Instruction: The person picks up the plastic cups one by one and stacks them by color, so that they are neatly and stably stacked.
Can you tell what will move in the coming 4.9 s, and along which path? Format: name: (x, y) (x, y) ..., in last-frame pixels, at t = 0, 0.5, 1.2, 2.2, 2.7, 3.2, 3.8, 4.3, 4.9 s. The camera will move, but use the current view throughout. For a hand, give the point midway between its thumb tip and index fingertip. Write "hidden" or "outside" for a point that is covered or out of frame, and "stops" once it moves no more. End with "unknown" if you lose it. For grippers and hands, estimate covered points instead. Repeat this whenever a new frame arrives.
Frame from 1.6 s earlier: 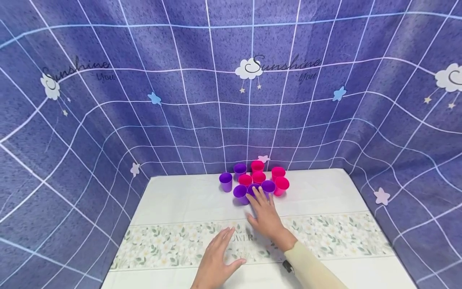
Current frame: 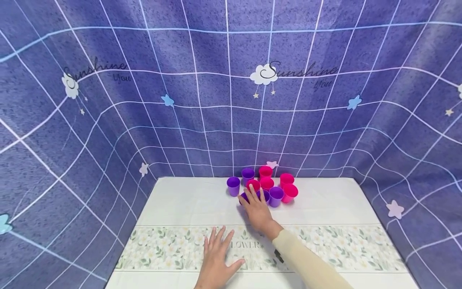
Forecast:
purple plastic cup: (244, 199) (242, 209) (244, 239) (243, 247) (242, 250) stops
purple plastic cup: (264, 197) (264, 197) (264, 197) (264, 197) (264, 197) (264, 197) (259, 200) (258, 200) (259, 205)
right hand: (237, 202) (234, 208) (232, 236) (247, 217) (249, 208) (250, 203) (250, 201) (253, 203) (252, 205)

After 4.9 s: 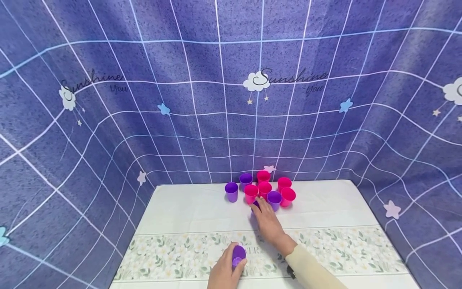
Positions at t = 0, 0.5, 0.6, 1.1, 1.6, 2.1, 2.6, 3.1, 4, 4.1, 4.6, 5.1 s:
purple plastic cup: (256, 209) (251, 220) (251, 221) (249, 232) (246, 238) (240, 253) stops
right hand: (250, 209) (247, 216) (247, 217) (243, 226) (241, 233) (230, 252) (224, 254) (224, 254) (260, 200) (262, 198) (264, 197) (262, 202)

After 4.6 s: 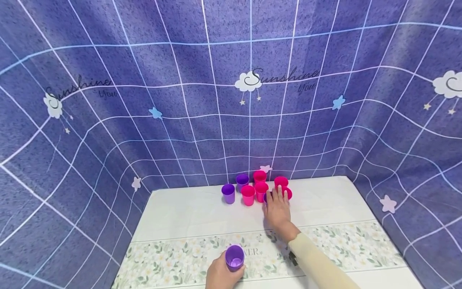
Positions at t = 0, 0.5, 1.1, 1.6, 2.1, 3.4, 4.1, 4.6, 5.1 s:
purple plastic cup: (266, 199) (264, 204) (262, 215) (259, 226) (254, 230) (240, 249) (234, 256) stops
right hand: (260, 197) (259, 203) (256, 210) (252, 218) (247, 222) (232, 242) (222, 258) stops

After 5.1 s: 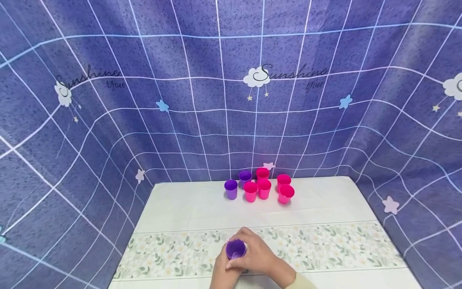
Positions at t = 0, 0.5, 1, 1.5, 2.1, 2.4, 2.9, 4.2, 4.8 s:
purple plastic cup: (231, 189) (231, 189) (231, 189) (231, 189) (231, 189) (230, 187) (231, 195) (233, 203) (234, 213)
right hand: (223, 254) (224, 231) (226, 219) (224, 206) (223, 197) (224, 197) (224, 194) (226, 198) (225, 201)

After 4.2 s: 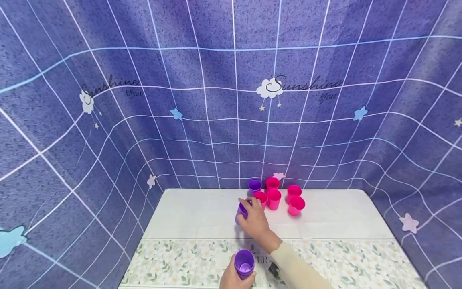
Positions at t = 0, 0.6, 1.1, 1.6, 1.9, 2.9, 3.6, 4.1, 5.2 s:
purple plastic cup: (243, 212) (244, 223) (244, 234) (241, 249) (242, 255) (243, 262) stops
right hand: (235, 206) (234, 209) (233, 220) (229, 237) (229, 246) (228, 260) (241, 230) (241, 215) (246, 188)

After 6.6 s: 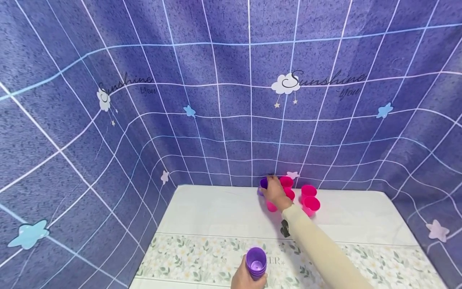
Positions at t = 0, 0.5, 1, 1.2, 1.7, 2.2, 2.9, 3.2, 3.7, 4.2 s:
purple plastic cup: (263, 186) (258, 185) (260, 191) (261, 194) (264, 202) (264, 218) (266, 241) (264, 246) (262, 260) (259, 264)
right hand: (259, 182) (255, 183) (258, 190) (259, 193) (264, 199) (267, 213) (265, 231) (261, 237) (253, 255) (246, 263)

